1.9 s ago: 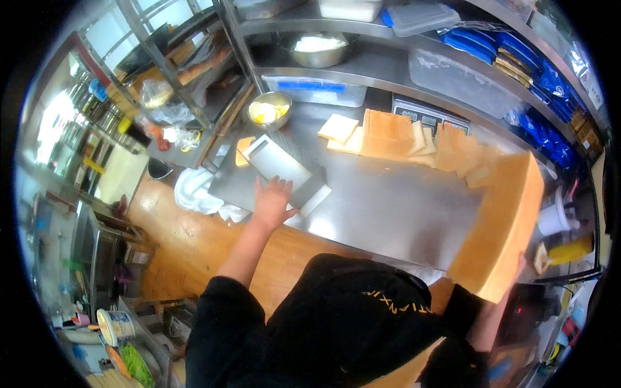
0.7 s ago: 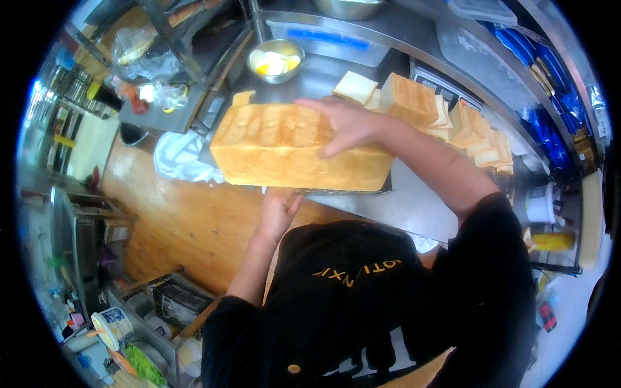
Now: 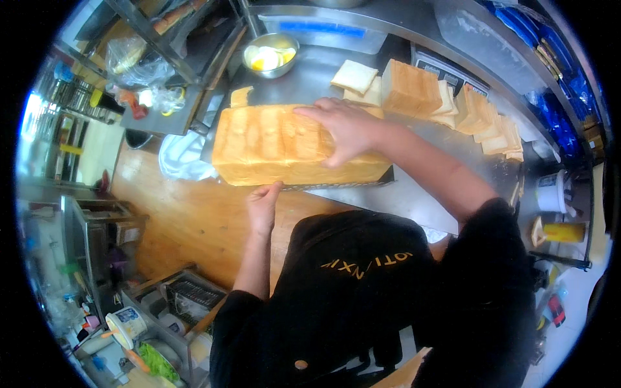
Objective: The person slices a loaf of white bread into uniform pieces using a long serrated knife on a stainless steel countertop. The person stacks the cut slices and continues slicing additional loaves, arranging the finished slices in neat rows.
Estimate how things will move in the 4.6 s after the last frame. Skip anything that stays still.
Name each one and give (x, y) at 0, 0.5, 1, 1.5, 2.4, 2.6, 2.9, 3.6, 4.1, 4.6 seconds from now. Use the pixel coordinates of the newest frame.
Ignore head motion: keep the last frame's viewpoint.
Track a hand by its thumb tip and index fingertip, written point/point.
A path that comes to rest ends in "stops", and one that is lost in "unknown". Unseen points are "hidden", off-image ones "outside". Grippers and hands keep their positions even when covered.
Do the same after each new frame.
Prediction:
long loaf of white bread: (299, 145) (321, 155) (330, 153) stops
slotted bread slicing guide: (330, 183) (330, 183) (343, 176) (393, 177) stops
long serrated knife with black handle: hidden (514, 204) (514, 204) (514, 204) (486, 220) (506, 226) (525, 222) (493, 208) (420, 160) (411, 160)
small pale bread scrap: hidden (493, 203) (493, 203) (493, 203) (491, 201) (517, 207) (539, 212) hidden hidden hidden
short knife with black handle: hidden (519, 207) (519, 207) (519, 207) (519, 207) (519, 207) (532, 222) stops
thin strip of bread crust: hidden (515, 196) (515, 196) (515, 196) (515, 196) (519, 195) (539, 211) hidden hidden hidden
left hand: (278, 184)/(280, 186) (222, 174)/(229, 170) (255, 148)/(261, 148) (369, 192)/(377, 184) (552, 319)/(558, 313) (550, 326)/(556, 319) (547, 328)/(553, 320) (386, 206)/(394, 182) (370, 184)/(376, 144) (382, 181)/(386, 136)
right hand: (332, 161)/(299, 111) (388, 140)/(388, 126) (397, 147)/(381, 152) (488, 220)/(484, 218) (470, 254)/(470, 253) (488, 251)/(486, 252) (506, 243)/(498, 245) (464, 230)/(462, 229) (399, 228)/(406, 229) (399, 223)/(400, 218)

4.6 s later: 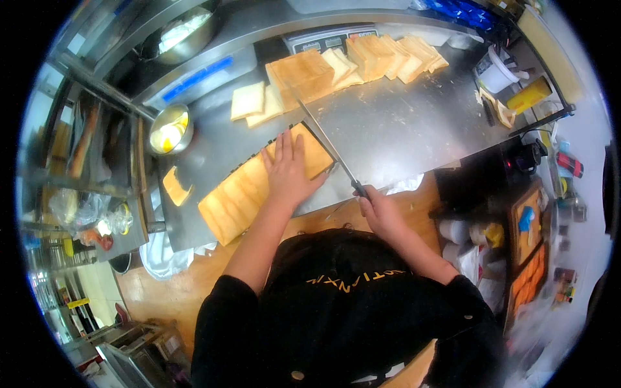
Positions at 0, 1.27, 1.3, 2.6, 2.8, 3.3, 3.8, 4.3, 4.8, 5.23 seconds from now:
long serrated knife with black handle: (327, 144) (317, 141) (317, 141) (338, 165) (327, 155) (323, 149) (321, 155) (316, 152) (327, 170) (384, 220)
right hand: (361, 201)/(360, 195) (358, 195)/(350, 167) (358, 195)/(350, 168) (372, 214)/(359, 186) (366, 212)/(351, 180) (359, 204)/(347, 178) (349, 196)/(348, 191) (342, 188)/(341, 184) (360, 207)/(358, 205) (409, 252)/(410, 245)

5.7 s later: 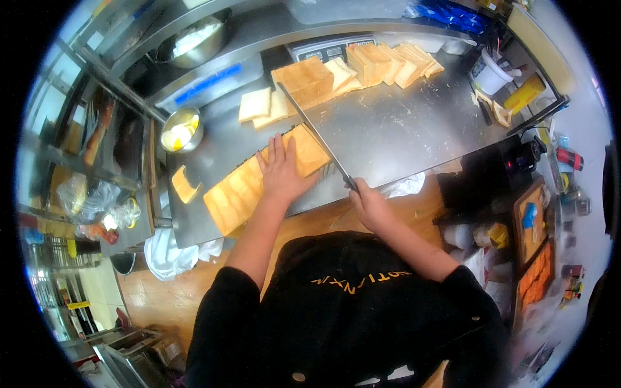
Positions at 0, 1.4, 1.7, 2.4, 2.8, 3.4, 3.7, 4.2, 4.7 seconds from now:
long serrated knife with black handle: (317, 136) (310, 139) (311, 139) (324, 157) (313, 144) (325, 161) (310, 140) (309, 142) (316, 160)
right hand: (352, 193)/(353, 186) (347, 190)/(337, 162) (350, 192)/(338, 165) (361, 209)/(350, 181) (351, 199)/(339, 171) (363, 212)/(350, 184) (347, 189)/(335, 162) (345, 189)/(345, 175) (349, 196)/(350, 194)

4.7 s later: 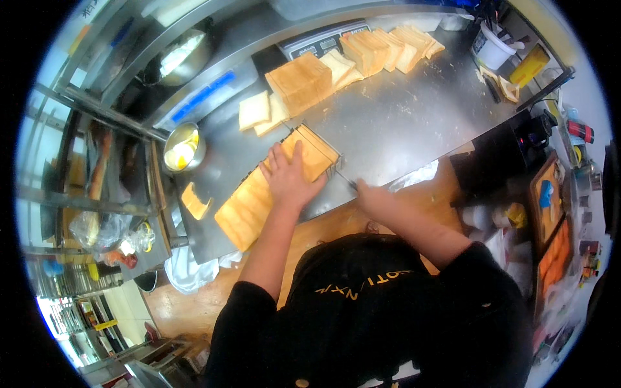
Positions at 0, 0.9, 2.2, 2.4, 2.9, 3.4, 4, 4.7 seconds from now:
long serrated knife with black handle: (324, 160) (395, 218) (313, 142) (313, 144) (321, 150) (325, 157) (333, 166) (330, 163)
right hand: (362, 194)/(362, 191) (427, 249)/(427, 243) (352, 194)/(349, 175) (352, 195)/(345, 169) (366, 205)/(354, 181) (372, 212)/(358, 186) (378, 223)/(368, 196) (375, 218)/(361, 188)

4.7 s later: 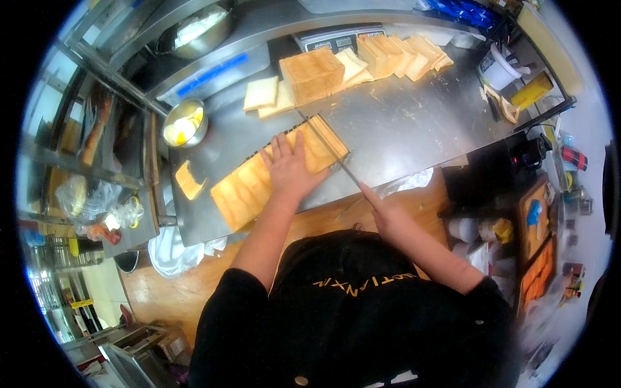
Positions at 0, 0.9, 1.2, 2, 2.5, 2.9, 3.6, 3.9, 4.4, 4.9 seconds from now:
long serrated knife with black handle: (335, 154) (328, 152) (321, 142) (328, 167) (368, 207) (379, 224) (316, 131) (316, 133) (312, 133) (326, 151)
right hand: (373, 214)/(363, 182) (368, 206)/(355, 178) (358, 190)/(356, 180) (357, 199)/(357, 195) (403, 247)/(402, 243) (406, 252)/(408, 243) (350, 188)/(353, 175) (347, 188)/(347, 169) (346, 185)/(339, 155) (363, 202)/(353, 173)

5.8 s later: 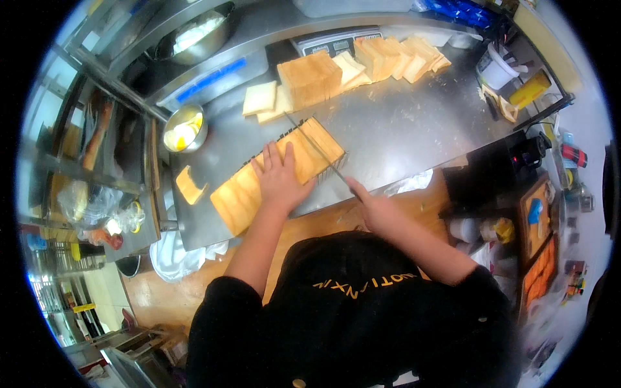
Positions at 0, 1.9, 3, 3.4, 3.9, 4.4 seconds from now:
long loaf of white bread: (277, 177) (277, 177) (277, 177) (277, 177) (273, 172) (312, 162)
slotted bread slicing guide: (332, 169) (332, 169) (332, 169) (332, 169) (289, 182) (311, 177)
long serrated knife with black handle: (323, 156) (333, 180) (421, 207) (421, 186) (346, 110) (384, 124)
curved piece of bread crust: (189, 185) (189, 185) (193, 180) (201, 203) (201, 193) (221, 169)
left hand: (312, 180)/(287, 143) (310, 180)/(286, 145) (200, 186)/(190, 194) (194, 200)/(200, 194) (216, 185)/(232, 178) (249, 162)/(264, 154)
right hand: (360, 206)/(351, 179) (369, 218)/(368, 211) (419, 253)/(419, 252) (405, 230)/(403, 234) (333, 139)/(328, 135) (372, 146)/(363, 141)

